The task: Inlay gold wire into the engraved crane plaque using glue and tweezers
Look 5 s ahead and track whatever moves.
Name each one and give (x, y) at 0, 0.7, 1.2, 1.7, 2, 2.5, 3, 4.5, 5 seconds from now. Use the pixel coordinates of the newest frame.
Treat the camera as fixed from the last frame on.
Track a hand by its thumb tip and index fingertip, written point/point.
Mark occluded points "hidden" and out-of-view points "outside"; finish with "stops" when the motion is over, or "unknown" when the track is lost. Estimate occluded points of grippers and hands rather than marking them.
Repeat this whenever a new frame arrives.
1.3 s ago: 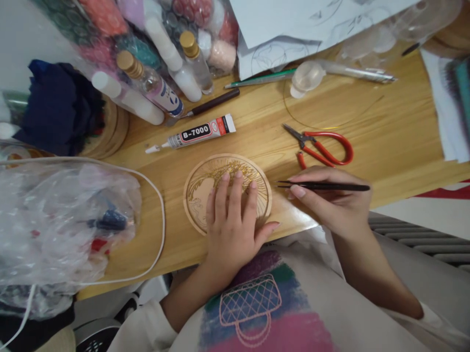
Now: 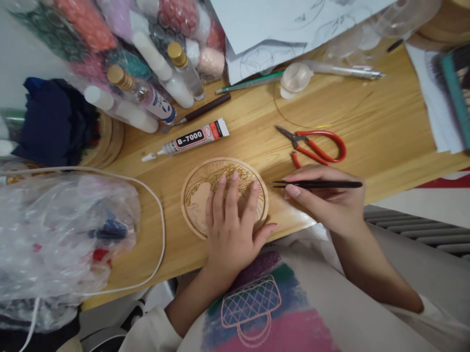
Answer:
left hand: (274, 220)/(257, 185) (274, 220)/(261, 185) (270, 221)/(256, 187) (273, 222)/(260, 189) (279, 230)/(260, 189) (281, 233)/(261, 190) (282, 231)/(261, 190) (276, 224)/(255, 182) (280, 227)/(252, 183)

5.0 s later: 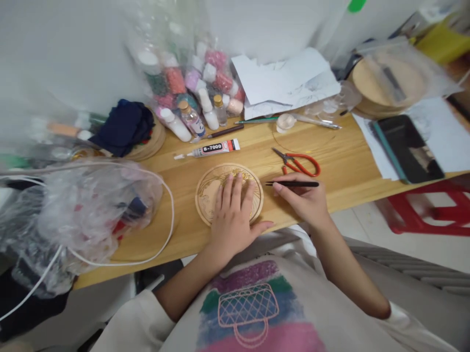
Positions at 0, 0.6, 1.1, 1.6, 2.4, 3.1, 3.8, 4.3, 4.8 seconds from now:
round wooden crane plaque: (229, 197) (229, 197) (229, 197) (229, 197) (223, 175) (219, 132) hidden hidden hidden
black tweezers: (292, 184) (286, 182) (280, 187) (281, 188) (286, 124) (316, 59) hidden hidden hidden
left hand: (271, 222)/(253, 182) (201, 206)/(197, 194) (203, 204)/(198, 192) (206, 196)/(199, 186) (210, 140)/(215, 123) outside unknown
right hand: (271, 185)/(272, 183) (272, 185)/(269, 178) (269, 188)/(261, 182) (273, 192)/(261, 181) (263, 136)/(259, 128) (278, 19)/(262, 67) unknown

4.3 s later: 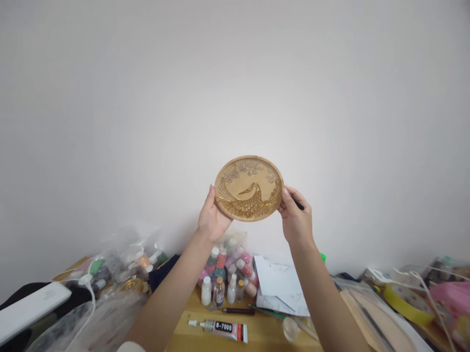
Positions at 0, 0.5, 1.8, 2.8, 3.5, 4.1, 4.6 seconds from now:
round wooden crane plaque: (249, 188) (241, 198) (238, 214) (226, 239) (233, 242) (237, 244) (238, 246)
black tweezers: (295, 200) hidden (295, 256) (288, 263) (285, 275) (286, 280) (286, 280)
left hand: (213, 182)/(234, 176) (203, 191)/(226, 182) (199, 211)/(222, 198) (193, 239)/(205, 223) (197, 244)/(210, 226) (199, 244)/(211, 228) (198, 245)/(212, 229)
right hand: (282, 189)/(280, 188) (275, 198)/(272, 196) (301, 266)/(300, 255) (278, 257)/(276, 254) (268, 262)/(265, 260) (269, 266)/(265, 265) (270, 263)/(267, 266)

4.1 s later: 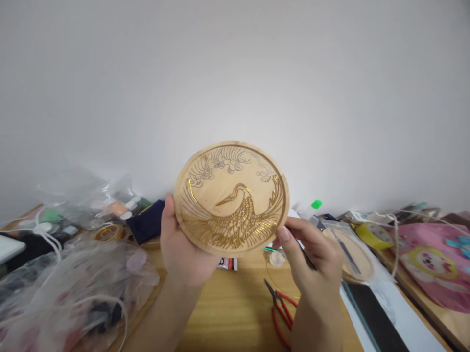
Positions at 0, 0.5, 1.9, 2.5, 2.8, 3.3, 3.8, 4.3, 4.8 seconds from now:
round wooden crane plaque: (231, 198) (232, 201) (233, 199) (233, 199) (235, 200) (236, 201) (239, 203) stops
black tweezers: (302, 249) (302, 249) (300, 248) (350, 251) (325, 263) (307, 260) (303, 259) stops
left hand: (175, 197)/(193, 176) (174, 199)/(194, 178) (174, 196)/(201, 177) (178, 194)/(206, 177) (180, 196)/(203, 176) (178, 193)/(204, 176) (177, 194)/(204, 178) stops
right hand: (277, 229)/(272, 227) (279, 226)/(274, 227) (277, 225)/(273, 228) (345, 230)/(338, 226) (332, 250)/(302, 226) (277, 239)/(287, 227) (275, 240)/(275, 230) (275, 241)/(272, 231) (274, 242)/(271, 232)

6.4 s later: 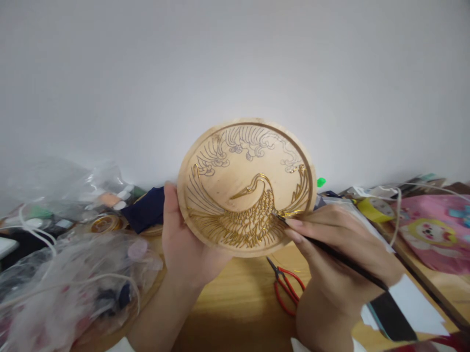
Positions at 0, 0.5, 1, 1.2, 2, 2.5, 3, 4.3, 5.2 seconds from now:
black tweezers: (330, 251) (338, 253) (338, 258) (329, 252) (329, 252) (325, 247) (325, 247) (326, 250) (322, 252)
right hand: (288, 228)/(291, 224) (296, 225)/(300, 222) (298, 228)/(313, 220) (295, 227)/(306, 214) (289, 227)/(290, 223) (285, 222)/(286, 215) (285, 223)/(287, 216) (288, 226)/(287, 220) (285, 228)/(285, 221)

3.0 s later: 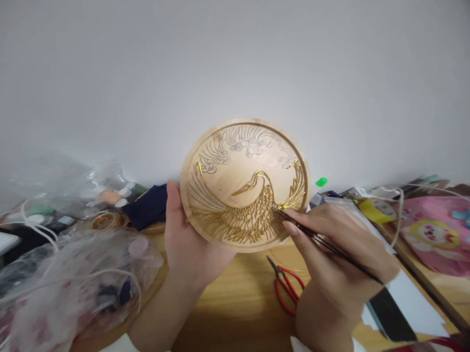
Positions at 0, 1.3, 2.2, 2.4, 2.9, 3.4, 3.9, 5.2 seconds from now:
left hand: (173, 179)/(203, 159) (173, 179)/(208, 156) (177, 181)/(210, 154) (177, 180)/(211, 155) (175, 179)/(210, 156) (180, 182)/(214, 158) (181, 181)/(215, 157) (150, 189)/(212, 161)

